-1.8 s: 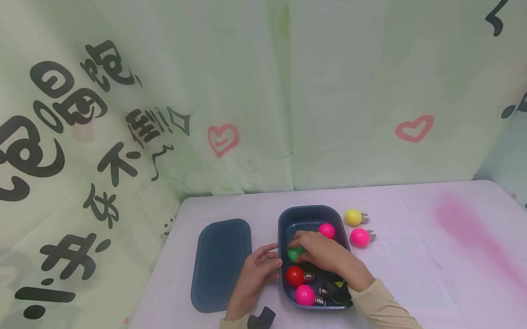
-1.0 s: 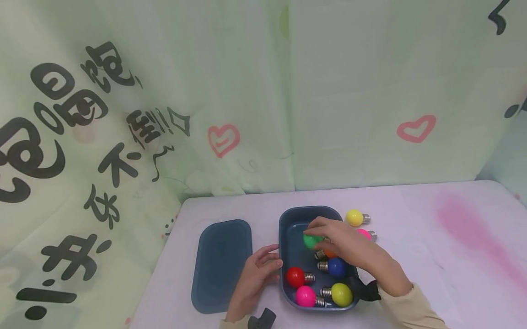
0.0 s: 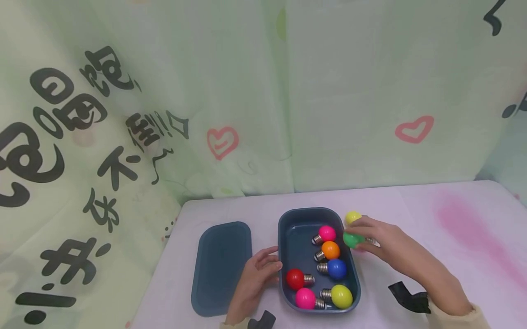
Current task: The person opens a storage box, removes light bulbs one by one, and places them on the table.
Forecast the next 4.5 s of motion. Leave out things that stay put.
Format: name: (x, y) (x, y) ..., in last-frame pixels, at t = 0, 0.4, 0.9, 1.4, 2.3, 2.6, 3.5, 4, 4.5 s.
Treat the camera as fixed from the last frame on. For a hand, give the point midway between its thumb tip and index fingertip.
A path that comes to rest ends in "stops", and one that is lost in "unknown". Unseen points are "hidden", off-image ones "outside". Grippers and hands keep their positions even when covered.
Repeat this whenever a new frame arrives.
green light bulb: (354, 239) (364, 244) (368, 253) stops
right hand: (355, 243) (363, 249) (367, 255) (368, 259) (360, 253) (350, 249) (315, 262) (306, 267) (298, 271)

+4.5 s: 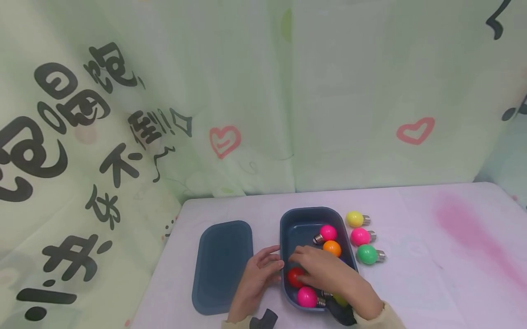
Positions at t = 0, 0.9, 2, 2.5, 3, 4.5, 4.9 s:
red light bulb: (296, 277) (296, 274) (320, 264) (342, 261) (360, 259) (374, 271) (374, 271)
right hand: (299, 270) (298, 274) (323, 268) (345, 269) (361, 265) (373, 276) (373, 276)

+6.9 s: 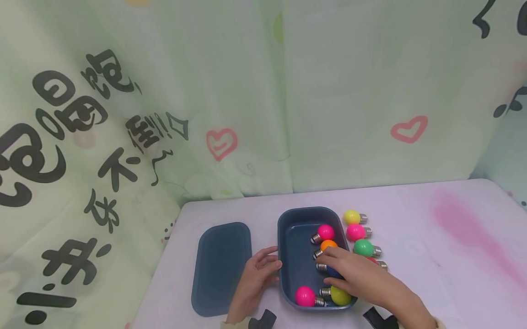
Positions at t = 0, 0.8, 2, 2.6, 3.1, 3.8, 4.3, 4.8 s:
pink light bulb: (307, 297) (307, 297) (302, 294) (304, 291) (311, 286) (329, 278) (344, 276) (362, 278)
right hand: (325, 273) (311, 288) (305, 295) (307, 293) (314, 289) (331, 279) (346, 279) (362, 284)

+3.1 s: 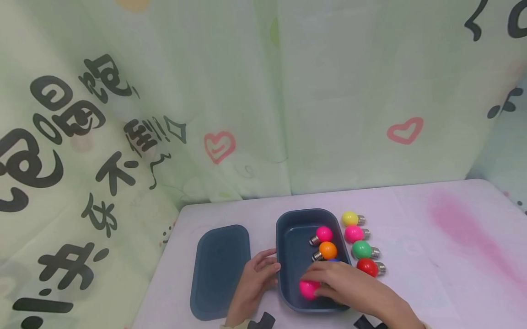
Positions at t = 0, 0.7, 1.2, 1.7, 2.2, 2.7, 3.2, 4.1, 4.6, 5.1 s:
pink light bulb: (310, 288) (327, 279) (342, 277) (360, 279) (371, 281) (375, 286) (376, 291) stops
right hand: (312, 290) (329, 281) (344, 281) (360, 285) (374, 286) (376, 290) (376, 293) (379, 291) (369, 284) (353, 283)

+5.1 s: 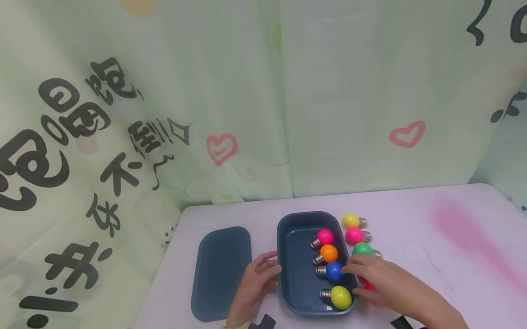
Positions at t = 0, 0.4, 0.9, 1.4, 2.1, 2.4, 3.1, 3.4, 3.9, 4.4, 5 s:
yellow light bulb: (339, 298) (339, 298) (339, 298) (335, 295) (333, 296) (333, 292) (344, 276) (354, 266) (372, 252) (383, 239) (385, 230)
right hand: (354, 285) (343, 288) (335, 294) (334, 297) (332, 298) (334, 295) (345, 280) (353, 273) (368, 260) (379, 247) (382, 237)

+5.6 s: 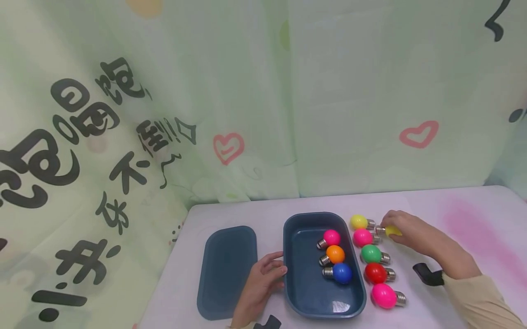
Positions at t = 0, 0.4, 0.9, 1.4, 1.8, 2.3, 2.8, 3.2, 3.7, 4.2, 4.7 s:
right hand: (389, 238) (388, 238) (386, 235) (373, 239) (363, 245) (352, 252) (344, 263) (340, 271) (338, 273) (340, 278) (339, 278)

